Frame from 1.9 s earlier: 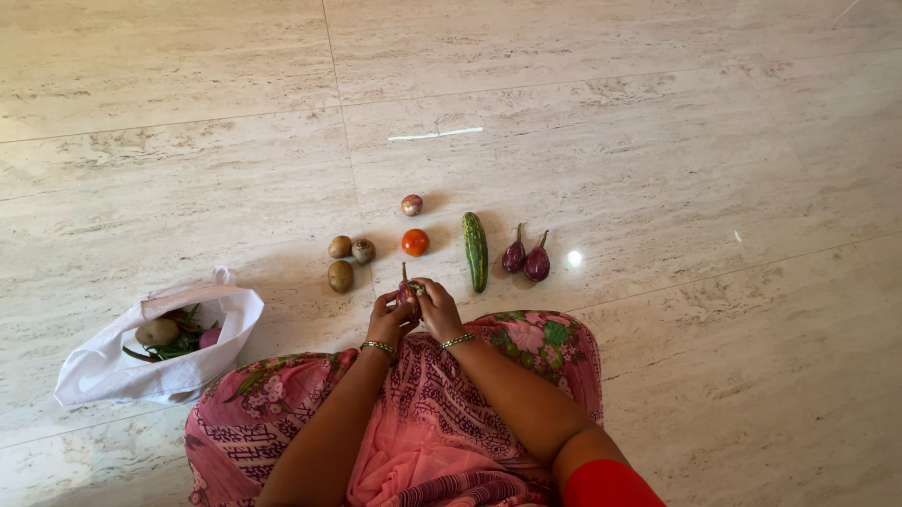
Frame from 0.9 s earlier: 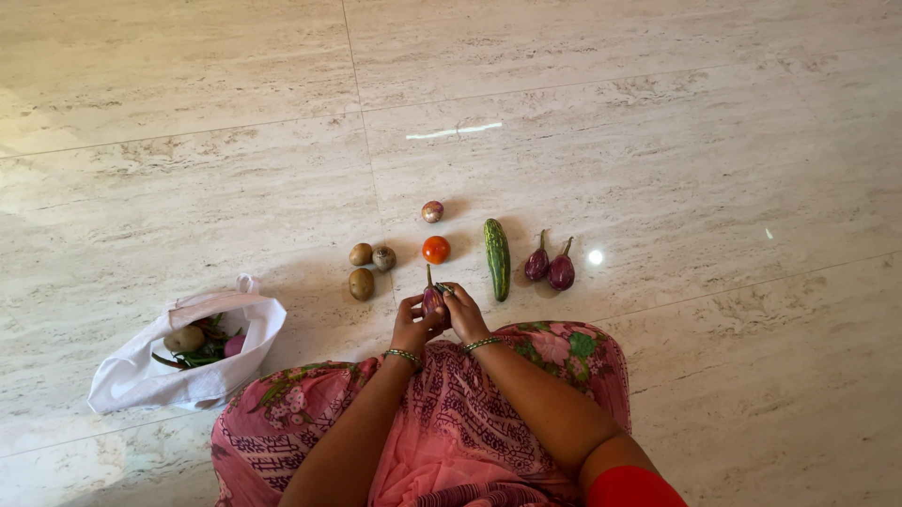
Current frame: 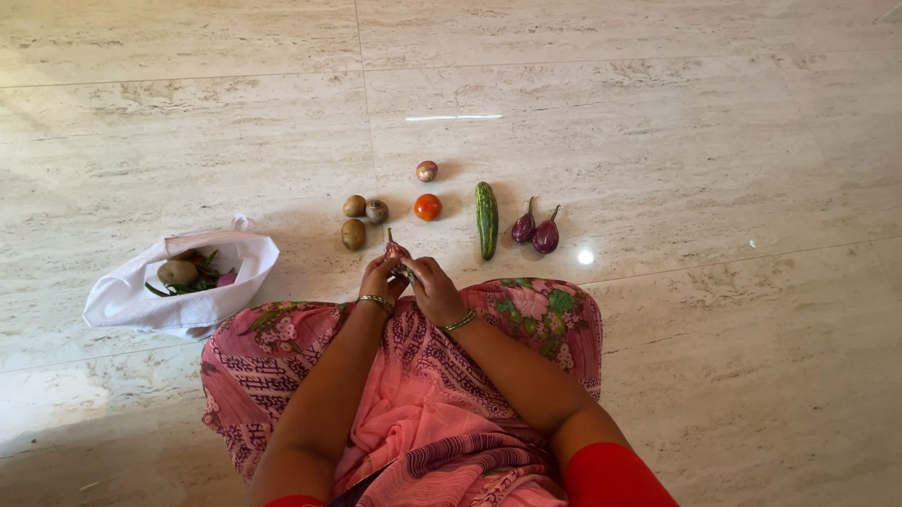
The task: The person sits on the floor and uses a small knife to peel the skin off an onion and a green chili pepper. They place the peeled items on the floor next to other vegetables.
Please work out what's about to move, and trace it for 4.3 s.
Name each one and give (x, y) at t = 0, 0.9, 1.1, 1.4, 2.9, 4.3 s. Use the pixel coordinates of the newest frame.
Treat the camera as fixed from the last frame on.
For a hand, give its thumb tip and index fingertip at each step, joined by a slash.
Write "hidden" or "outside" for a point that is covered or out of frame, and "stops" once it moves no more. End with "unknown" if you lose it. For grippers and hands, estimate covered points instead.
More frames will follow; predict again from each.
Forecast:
small purple striped eggplant: (395, 256) (405, 257) (420, 263) (400, 260) (392, 257) (394, 254)
small dark green patterned cloth: (406, 270) (417, 260) (431, 250) (412, 266) stops
left hand: (394, 255)/(397, 252) (402, 258)/(406, 253) (416, 263)/(420, 259) (398, 256)/(402, 254) stops
right hand: (415, 281)/(405, 260) (423, 267)/(416, 249) (434, 256)/(427, 248) (420, 274)/(412, 254) (417, 271)/(411, 254) (417, 266)/(410, 248)

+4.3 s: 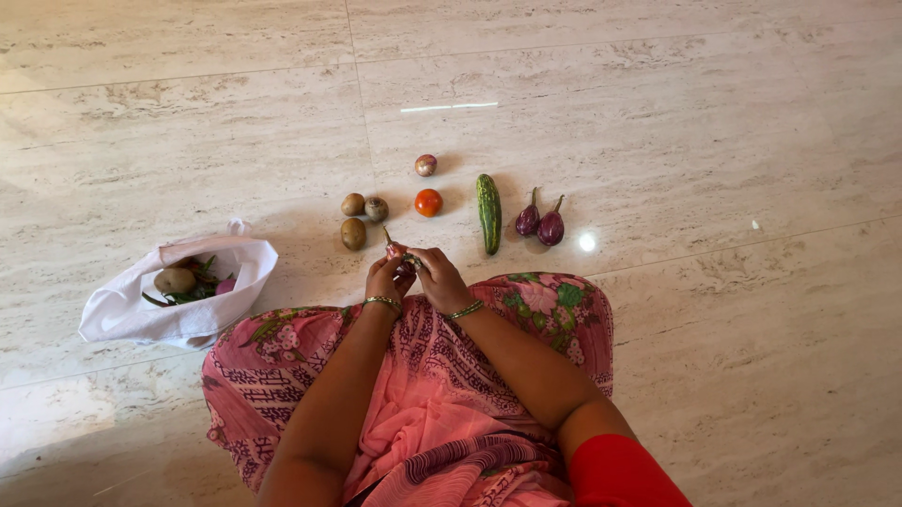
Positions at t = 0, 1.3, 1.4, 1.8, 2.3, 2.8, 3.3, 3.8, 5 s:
small purple striped eggplant: (395, 255) (401, 257) (393, 258) (412, 260) (394, 257) (412, 259) (395, 258) (407, 265) (409, 261)
left hand: (396, 254)/(401, 253) (403, 260)/(398, 256) (395, 256)/(396, 255) (414, 265)/(407, 259) (397, 255)/(392, 255) (417, 266)/(407, 259) (398, 259)/(392, 260) (413, 268)/(404, 264) (414, 266)/(403, 259)

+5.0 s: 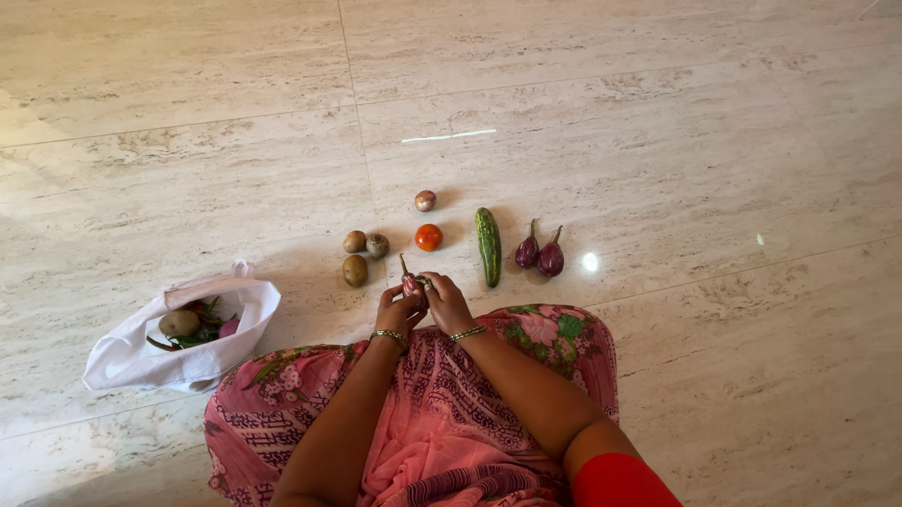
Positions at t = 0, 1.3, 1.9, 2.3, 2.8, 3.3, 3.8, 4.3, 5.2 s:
small purple striped eggplant: (411, 287) (417, 289) (388, 287) (392, 287) (400, 285) (397, 286) (404, 293) (391, 288) (396, 288)
small dark green patterned cloth: (424, 282) (424, 280) (404, 297) (410, 294) (414, 287) (412, 289) (419, 286) (407, 294) (413, 289)
left hand: (417, 292)/(406, 286) (421, 296)/(413, 289) (390, 288)/(386, 287) (397, 290)/(391, 288) (405, 291)/(396, 286) (403, 294)/(394, 287) (405, 295)/(399, 291) (391, 287)/(394, 288) (398, 285)/(403, 281)
right hand: (427, 287)/(422, 274) (429, 284)/(422, 274) (413, 306)/(402, 286) (419, 301)/(408, 282) (421, 296)/(412, 276) (419, 298)/(411, 278) (422, 291)/(415, 279) (416, 303)/(405, 284) (419, 297)/(411, 278)

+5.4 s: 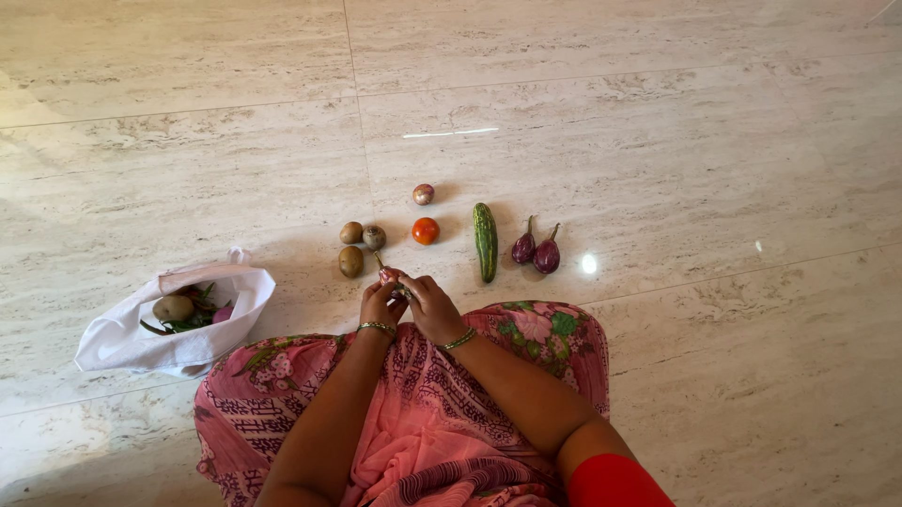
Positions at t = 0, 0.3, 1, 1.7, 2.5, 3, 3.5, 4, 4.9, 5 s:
small purple striped eggplant: (388, 279) (412, 283) (391, 277) (394, 279) (399, 281) (408, 282) stops
small dark green patterned cloth: (402, 292) (420, 273) (403, 283) (414, 282) (419, 279) (419, 277) (421, 277) (418, 287) (416, 286) (422, 280)
left hand: (390, 280)/(389, 279) (410, 286)/(407, 282) (394, 282)/(390, 277) (396, 281)/(390, 278) (406, 285)/(394, 279) (412, 289)/(402, 282) stops
right hand: (410, 298)/(401, 277) (424, 277)/(416, 267) (415, 293)/(404, 273) (419, 289)/(410, 272) (421, 284)/(415, 270) (424, 284)/(416, 272) (423, 281)/(417, 268) (423, 293)/(414, 277) (422, 293)/(415, 275) (424, 285)/(418, 272)

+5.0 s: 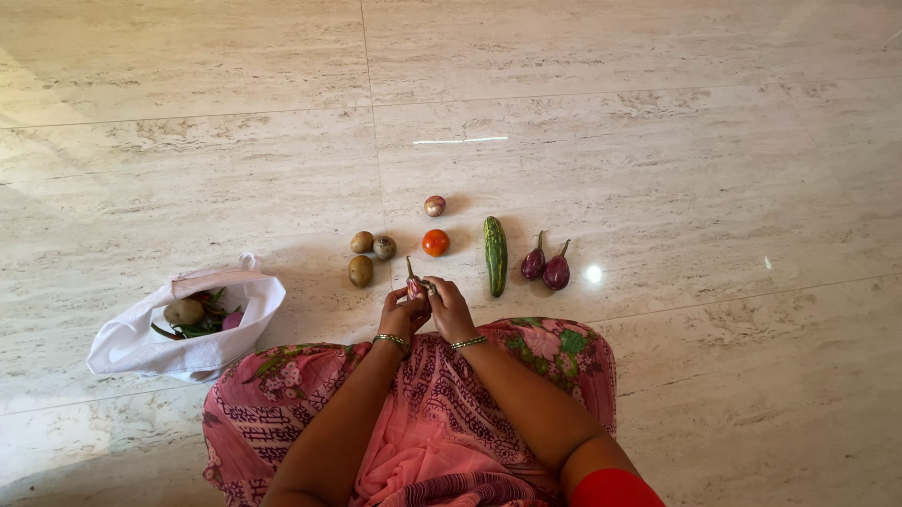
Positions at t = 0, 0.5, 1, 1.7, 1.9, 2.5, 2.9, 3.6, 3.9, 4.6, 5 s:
small purple striped eggplant: (414, 289) (408, 286) (414, 287) (420, 278) (434, 285) (542, 244) (584, 258) (574, 268) (572, 265) (566, 272) (566, 272)
small dark green patterned cloth: (428, 286) (424, 290) (430, 292) (436, 286) (444, 286) (553, 245) (596, 249) (585, 258) (589, 260) (604, 248) (478, 268)
left hand: (419, 298)/(410, 290) (412, 292)/(405, 287) (417, 294)/(409, 290) (424, 290)/(414, 285) (437, 304)/(429, 289) (421, 300)/(420, 295) (424, 302)/(423, 297) (430, 306)/(429, 302) (428, 302)/(427, 299) (370, 271)/(369, 266) (220, 295)/(225, 300)
right hand: (430, 291)/(425, 279) (429, 299)/(422, 281) (435, 302)/(428, 285) (439, 293)/(433, 277) (437, 289)/(434, 277) (535, 244)/(548, 237) (580, 248)/(591, 248) (578, 257)/(583, 263) (587, 263)/(593, 264) (599, 251)/(600, 239) (487, 278)/(472, 260)

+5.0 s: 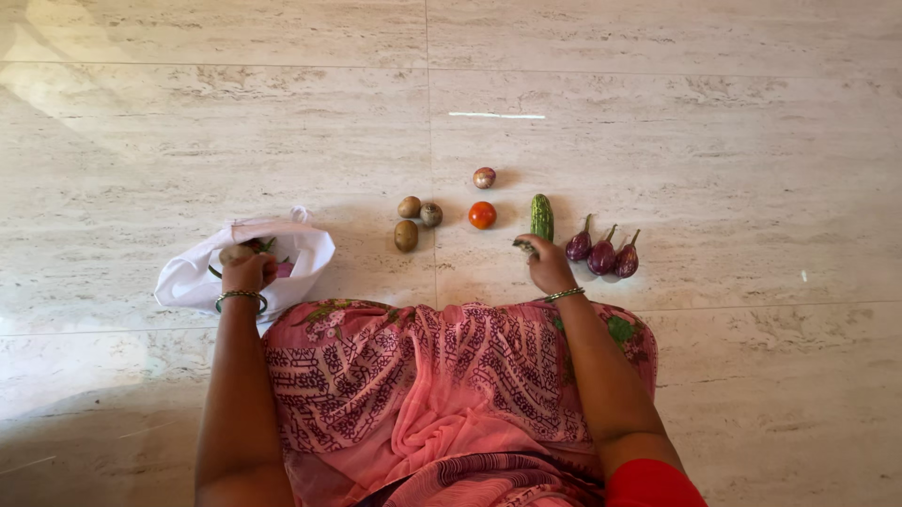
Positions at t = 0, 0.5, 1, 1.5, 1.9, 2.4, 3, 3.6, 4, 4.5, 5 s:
small dark green patterned cloth: (524, 246) (479, 253) (444, 273) (454, 267) (470, 271) (472, 268) (472, 263) (467, 265) (478, 263) (475, 264) (459, 266)
pink-purple onion: (283, 269) (301, 261) (319, 254) (338, 246) (454, 274) (452, 269) (450, 266) (453, 271) (461, 273) (453, 269) (445, 269)
left hand: (268, 251)/(272, 256) (295, 276)/(279, 263) (295, 290)/(279, 263) (336, 235)/(338, 227) (460, 274)/(464, 261) (459, 269)/(453, 262) (455, 267)/(450, 257) (462, 273)/(455, 260) (467, 280)/(456, 257) (460, 274)/(447, 257) (458, 279)/(446, 256)
right hand: (533, 257)/(519, 238) (486, 264)/(472, 246) (452, 282)/(435, 264) (459, 276)/(447, 257) (470, 277)/(468, 264) (472, 275)/(472, 258) (471, 268)/(465, 260) (473, 273)/(466, 257) (479, 267)/(471, 264) (474, 271)/(467, 262) (470, 276)/(461, 257)

